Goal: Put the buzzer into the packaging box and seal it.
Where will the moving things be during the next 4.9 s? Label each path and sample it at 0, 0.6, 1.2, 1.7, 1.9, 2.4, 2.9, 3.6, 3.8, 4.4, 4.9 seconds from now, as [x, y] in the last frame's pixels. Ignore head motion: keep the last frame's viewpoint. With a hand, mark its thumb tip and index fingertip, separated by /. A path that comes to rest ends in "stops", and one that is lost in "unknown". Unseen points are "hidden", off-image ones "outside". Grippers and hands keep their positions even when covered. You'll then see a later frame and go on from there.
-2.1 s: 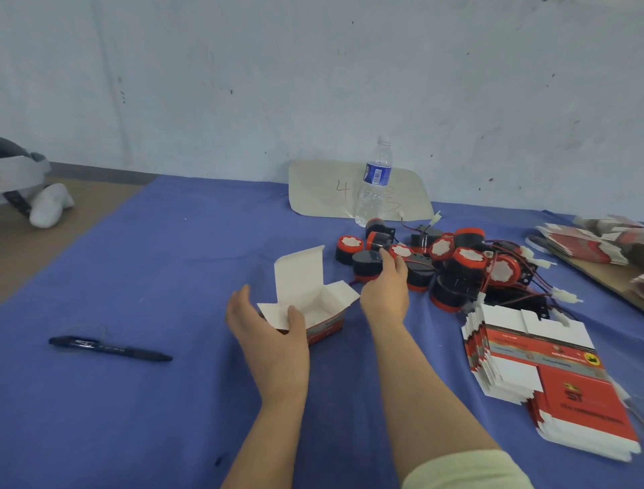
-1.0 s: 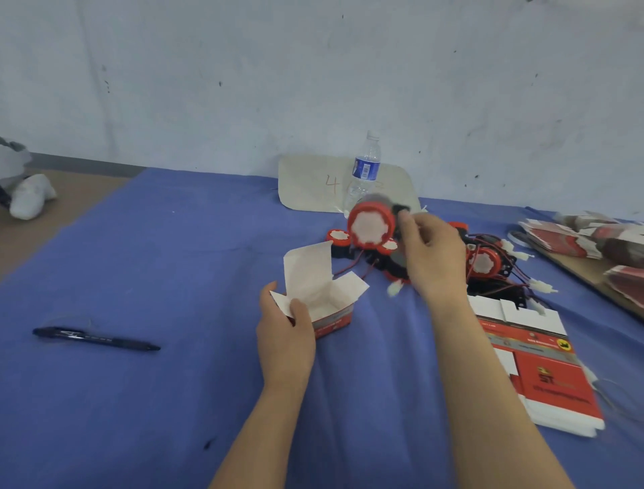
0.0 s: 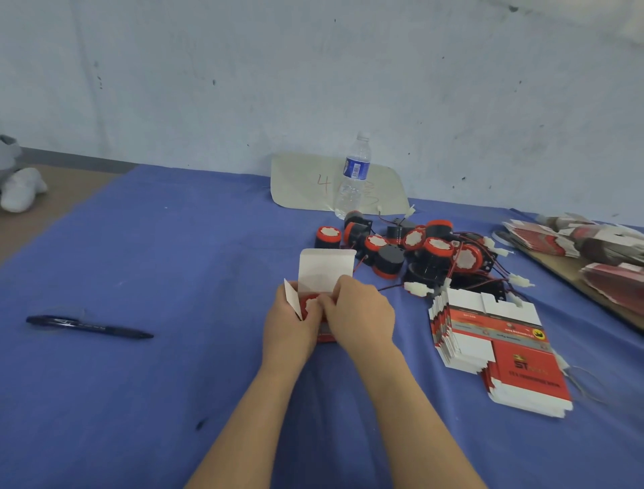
red and white packaging box: [324, 321] [332, 318] [334, 322] [335, 320] [336, 321] [334, 322] [333, 321] stops
red and black wired buzzer: [313, 305] [320, 306] [322, 307] stops
left hand: [315, 297]/[311, 288] [313, 297]/[308, 290] [317, 298]/[313, 289] [320, 297]/[310, 291] [318, 298]/[309, 292] [318, 298]/[306, 284] [319, 299]/[310, 294] [347, 302]/[344, 286] [344, 304]/[342, 302] [341, 301]/[343, 301] [339, 301]/[339, 303]
right hand: [331, 286]/[340, 294] [353, 270]/[344, 281] [341, 285]/[337, 294] [368, 273]/[366, 277] [360, 274]/[375, 254] [356, 280]/[368, 286] [355, 288]/[348, 279] [378, 267]/[369, 284] [371, 273]/[372, 276] [350, 291]/[348, 284] [363, 281]/[356, 277]

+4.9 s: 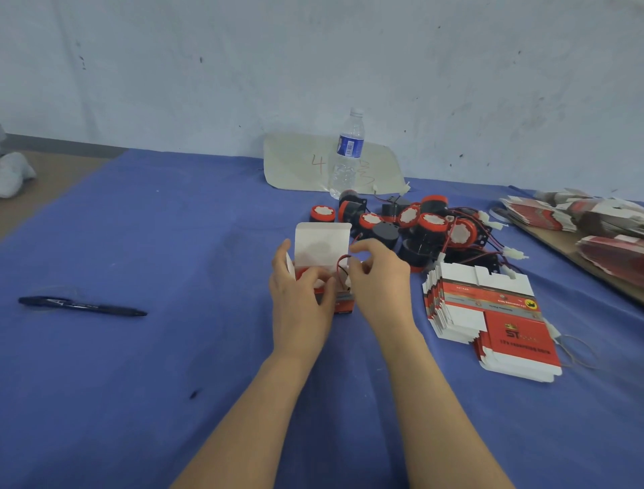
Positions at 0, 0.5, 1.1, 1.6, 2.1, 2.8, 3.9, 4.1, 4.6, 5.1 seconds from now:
red and white packaging box: [328, 291] [329, 289] [334, 293] [336, 299] [332, 292] [335, 292] [333, 289] [330, 287] [328, 279] outside
left hand: [332, 276]/[331, 278] [331, 280]/[329, 277] [321, 284]/[322, 265] [327, 285]/[303, 238] [313, 282]/[310, 262] [304, 287]/[328, 276] [314, 274]/[325, 269] [310, 277]/[292, 257] [312, 278]/[313, 266] outside
right hand: [355, 256]/[348, 252] [354, 265]/[346, 268] [337, 267]/[340, 269] [346, 289]/[337, 281] [348, 271]/[360, 238] [351, 286]/[345, 263] [351, 274]/[340, 266] [353, 273]/[345, 263] [350, 277]/[336, 267] unknown

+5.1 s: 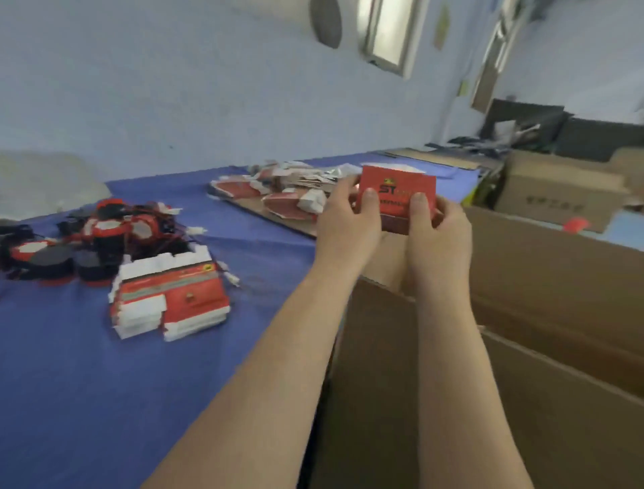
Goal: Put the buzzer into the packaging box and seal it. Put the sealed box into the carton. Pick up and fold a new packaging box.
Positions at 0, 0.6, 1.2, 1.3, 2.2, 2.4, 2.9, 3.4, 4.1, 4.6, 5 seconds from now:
red and white packaging box: [169, 287] [169, 287] [170, 282] [163, 275] outside outside outside outside outside outside outside
left hand: [367, 188]/[367, 177] [249, 234]/[253, 219] [156, 304]/[150, 296] [154, 295]/[137, 283] outside outside outside outside outside outside outside
right hand: [418, 192]/[419, 187] [323, 245]/[306, 234] [201, 297]/[210, 277] [197, 294]/[211, 256] outside outside outside outside outside outside outside

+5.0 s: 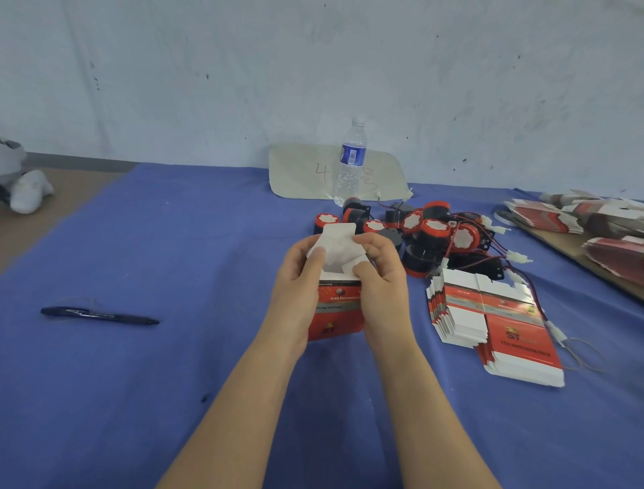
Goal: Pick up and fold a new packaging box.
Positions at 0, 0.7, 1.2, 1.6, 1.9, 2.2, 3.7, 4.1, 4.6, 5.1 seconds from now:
red and white packaging box: [338, 284] [338, 294] [346, 315] [346, 306] [348, 313] [341, 299] [354, 281] [322, 275] [314, 279] [317, 292]
left hand: [320, 247]/[329, 236] [306, 256]/[324, 239] [306, 246]/[330, 234] [306, 243]/[327, 231] [310, 247]/[331, 234] [292, 239]/[324, 233] [330, 263]/[336, 252] [320, 269]/[306, 260] [261, 258]/[299, 253] [279, 270]/[284, 260]
right hand: [357, 270]/[348, 239] [334, 264]/[330, 257] [326, 291]/[326, 279] [339, 273]/[328, 278] [328, 286]/[327, 281] [363, 255]/[330, 266] [356, 269]/[347, 258] [327, 275]/[336, 258] [345, 267]/[348, 252] [348, 281]/[342, 272]

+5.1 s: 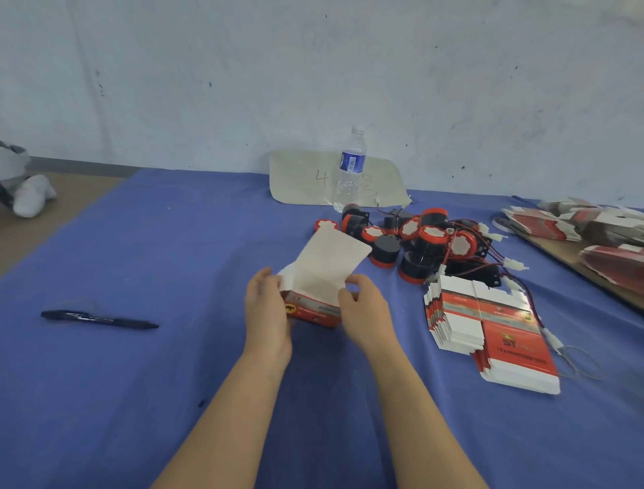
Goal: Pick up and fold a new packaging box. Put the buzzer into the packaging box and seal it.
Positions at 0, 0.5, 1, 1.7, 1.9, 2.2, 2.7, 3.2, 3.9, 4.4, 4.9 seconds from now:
red and white packaging box: [315, 297] [312, 273] [313, 284] [322, 284] [324, 284] [260, 245] [278, 202] [261, 213] [301, 305] [307, 308] [319, 314]
red and black wired buzzer: [324, 227] [324, 227] [324, 227] [324, 227] [324, 227] [324, 227] [319, 215] [316, 204] [300, 283] [288, 295] [290, 306]
left hand: [278, 275]/[283, 265] [295, 250]/[312, 253] [302, 256]/[317, 263] unknown
right hand: [346, 286]/[340, 277] [353, 258]/[354, 253] [357, 262]/[338, 269] unknown

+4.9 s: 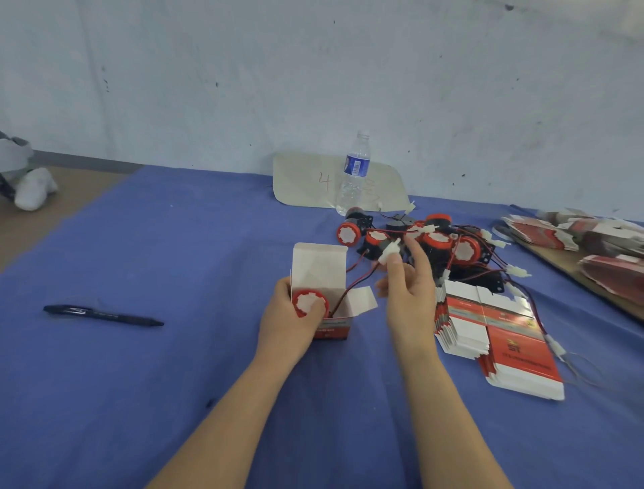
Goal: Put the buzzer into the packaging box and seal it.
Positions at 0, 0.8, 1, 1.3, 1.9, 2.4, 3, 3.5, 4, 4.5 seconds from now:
red and white packaging box: [326, 316] [327, 318] [326, 318] [327, 315] [322, 299] [322, 299] [320, 299] [321, 294] [321, 309] [320, 309]
left hand: [319, 295]/[304, 279] [321, 295]/[305, 281] [322, 294]/[304, 280] [322, 292]/[288, 251] [347, 303]/[345, 299] [345, 314]/[344, 294] [331, 314]/[341, 306] [335, 301]/[341, 292] [306, 288]/[304, 281] [303, 287]/[302, 279]
right hand: [392, 255]/[402, 234] [350, 279]/[361, 276] [349, 283]/[342, 278] [356, 296]/[338, 298] [359, 296]/[345, 282] [343, 287]/[352, 273] [336, 290]/[334, 292] [336, 289]/[347, 291] [347, 269]/[330, 286] [324, 289]/[318, 283]

